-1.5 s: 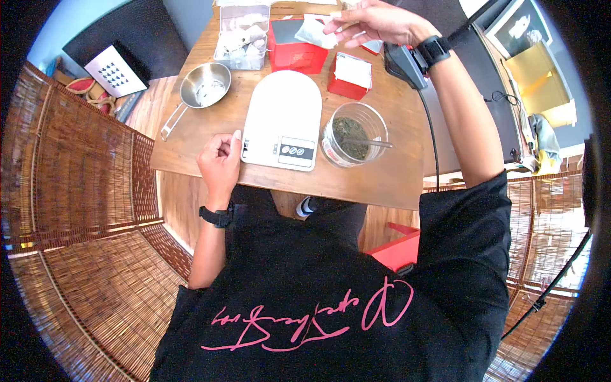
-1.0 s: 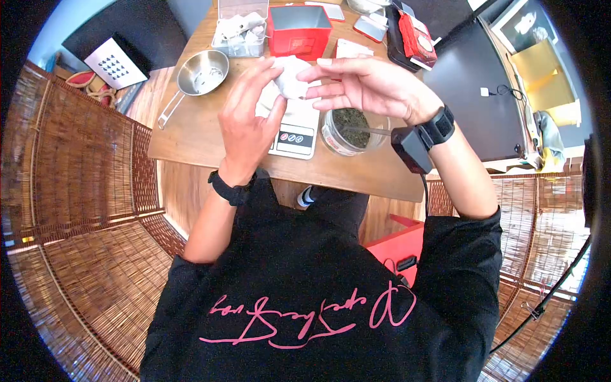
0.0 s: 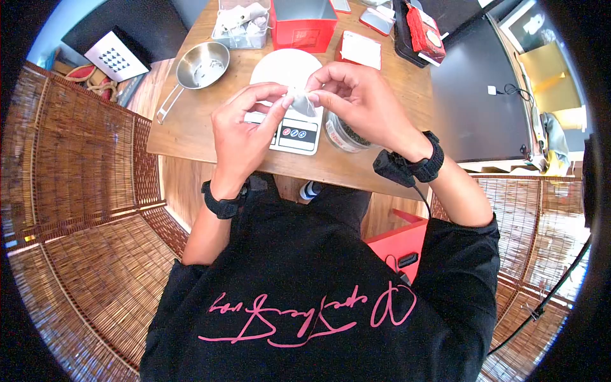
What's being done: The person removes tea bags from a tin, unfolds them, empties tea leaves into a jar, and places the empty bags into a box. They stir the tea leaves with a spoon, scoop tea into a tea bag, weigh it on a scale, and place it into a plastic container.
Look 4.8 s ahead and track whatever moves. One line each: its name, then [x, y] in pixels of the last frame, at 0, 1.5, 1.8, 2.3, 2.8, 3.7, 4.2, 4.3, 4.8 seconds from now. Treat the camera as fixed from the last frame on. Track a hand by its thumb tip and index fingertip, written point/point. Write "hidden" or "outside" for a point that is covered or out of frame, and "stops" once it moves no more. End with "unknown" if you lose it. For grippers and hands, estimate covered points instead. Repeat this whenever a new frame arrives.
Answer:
white drawstring tea bag: [301, 102] [297, 104] [295, 109] [297, 114] [292, 107] [407, 120] [389, 103] [385, 103] [377, 100]
left hand: [287, 101]/[283, 89] [295, 112]/[278, 79] [296, 125]/[287, 103] [295, 128]/[293, 107] [295, 123]/[282, 104] [302, 135]/[302, 119] [212, 107]/[210, 105] stops
right hand: [312, 98]/[313, 94] [315, 99]/[315, 94] [316, 99]/[314, 93] [321, 103]/[324, 97] [331, 113]/[332, 99] [419, 137]/[410, 126] [402, 107]/[404, 100] [396, 107]/[401, 100] [388, 102]/[394, 98]

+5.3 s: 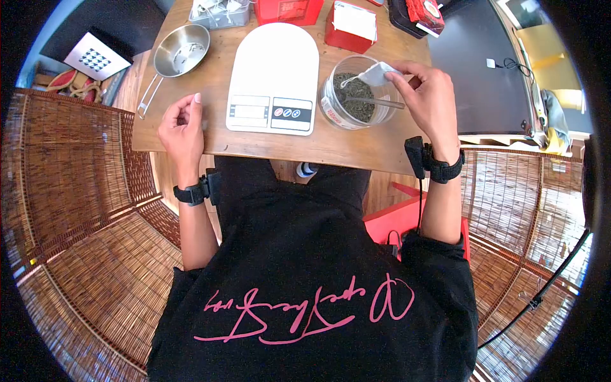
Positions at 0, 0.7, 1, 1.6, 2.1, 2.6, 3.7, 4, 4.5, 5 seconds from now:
white drawstring tea bag: [377, 74] [380, 77] [378, 79] [383, 81] [380, 78] [381, 83] [381, 77] [376, 74] [389, 78] [379, 76]
left hand: [198, 96]/[195, 96] [198, 97]/[195, 99] [198, 97]/[196, 98] [199, 98]/[196, 99] [199, 97]/[196, 97] [199, 97]/[197, 98] [203, 95]/[199, 90] [301, 83]/[299, 60] [363, 86]/[384, 67] [359, 75]/[367, 63]
right hand: [390, 76]/[394, 72] [393, 74]/[395, 65] [391, 77]/[393, 68] [390, 74]/[390, 64] [390, 72]/[391, 66] [390, 72]/[394, 67] [398, 63]/[397, 63] [398, 61]/[392, 60] [407, 64]/[401, 65] [396, 76]/[395, 65]

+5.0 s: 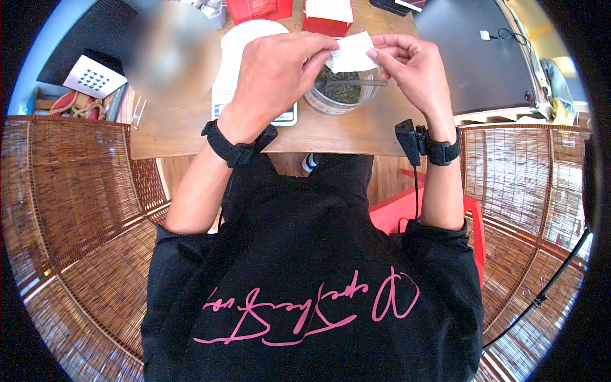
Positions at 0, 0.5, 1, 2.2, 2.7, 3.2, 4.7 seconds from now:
white drawstring tea bag: [351, 53] [353, 65] [351, 59] [361, 42] [360, 53] [356, 57] [328, 2]
left hand: [327, 56]/[334, 42] [339, 54]/[341, 44] [333, 54]/[333, 44] [327, 54]/[330, 36] [327, 61]/[330, 41] [334, 61]/[335, 57] [178, 107]/[177, 101]
right hand: [371, 52]/[371, 42] [366, 62]/[362, 52] [367, 62]/[360, 50] [391, 42]/[387, 27] [391, 48]/[385, 29] [381, 54]/[373, 32] outside

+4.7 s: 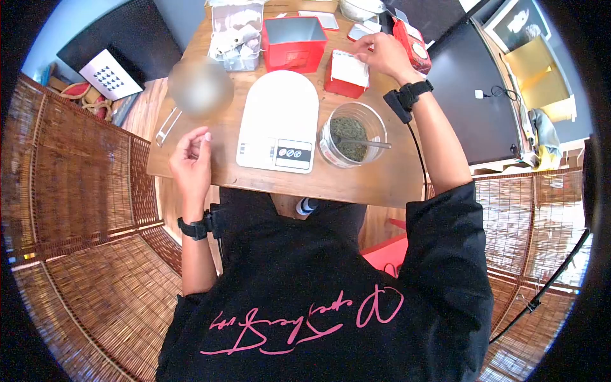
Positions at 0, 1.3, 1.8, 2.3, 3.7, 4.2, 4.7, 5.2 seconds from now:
white drawstring tea bag: hidden hidden hidden hidden hidden [292, 19] [323, 99] [306, 148]
left hand: [209, 137]/[207, 131] [208, 140]/[206, 137] [207, 140]/[205, 137] [208, 140]/[206, 137] [209, 141]/[206, 138] [209, 141]/[207, 137] [217, 137]/[214, 132] [298, 159]/[298, 135]
right hand: [360, 54]/[360, 47] [280, 33]/[284, 32] [283, 39]/[288, 39] [281, 44]/[289, 44] [269, 40]/[281, 42] [294, 19]/[305, 28] [335, 145]/[331, 117] [328, 194]/[320, 171]

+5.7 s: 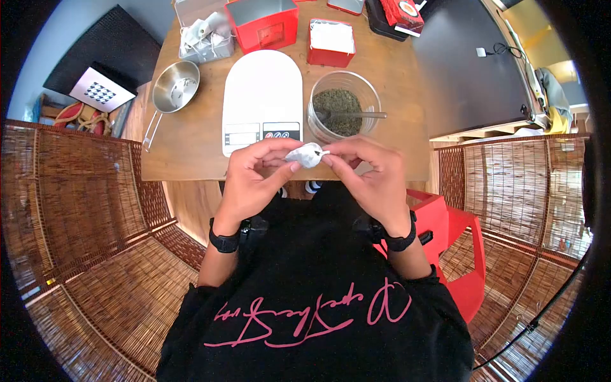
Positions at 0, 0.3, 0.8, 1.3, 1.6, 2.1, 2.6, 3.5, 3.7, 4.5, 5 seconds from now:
white drawstring tea bag: [306, 155] [308, 161] [304, 157] [302, 155] [304, 157] [304, 165] [307, 153] [298, 151] [289, 148] [317, 164] [318, 164]
left hand: [295, 165]/[297, 142] [295, 163]/[298, 148] [288, 155]/[289, 147] [288, 152]/[288, 145] [290, 158]/[295, 151] [289, 159]/[290, 154] [302, 163]/[294, 161] [283, 155]/[279, 152] [276, 152]/[273, 147] [296, 170]/[296, 155] [289, 164]/[289, 154]
right hand: [327, 159]/[327, 146] [327, 163]/[327, 154] [323, 162]/[325, 155] [326, 158]/[330, 145] [319, 165]/[321, 157] [319, 172]/[327, 170] [311, 168]/[317, 172] [310, 159]/[316, 167] [309, 159]/[313, 165] [338, 154]/[314, 160] [343, 155]/[319, 152]

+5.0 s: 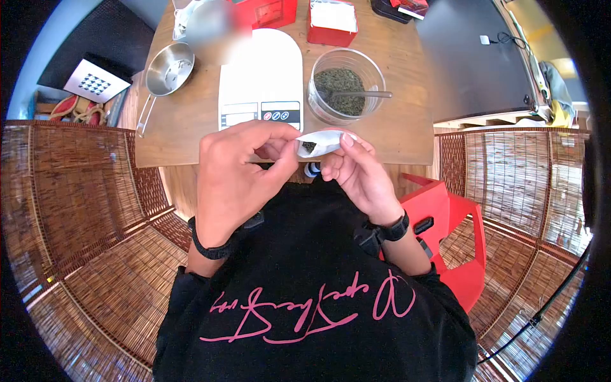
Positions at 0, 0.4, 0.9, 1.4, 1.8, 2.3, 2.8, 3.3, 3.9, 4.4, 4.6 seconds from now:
white drawstring tea bag: [320, 143] [357, 129] [396, 72] [375, 70] [372, 66] [368, 68] [359, 84] [360, 88] [361, 71] [371, 56] [377, 51]
left hand: [290, 143]/[290, 132] [209, 106]/[210, 95] [174, 120]/[176, 116] [182, 119]/[181, 116] [182, 119]/[181, 116] [182, 120]/[181, 117] [183, 119]/[182, 116] [184, 118]/[183, 116] [183, 120]/[182, 118] [188, 115]/[188, 110] [255, 105]/[250, 90]
right hand: [347, 135]/[321, 132] [387, 123]/[356, 116] [413, 75]/[410, 66] [384, 70]/[393, 52] [378, 67]/[389, 44] [373, 68]/[381, 48] [377, 67]/[379, 61] [368, 88]/[382, 82] [375, 65]/[378, 61] [390, 58]/[388, 54] [393, 65]/[391, 56]

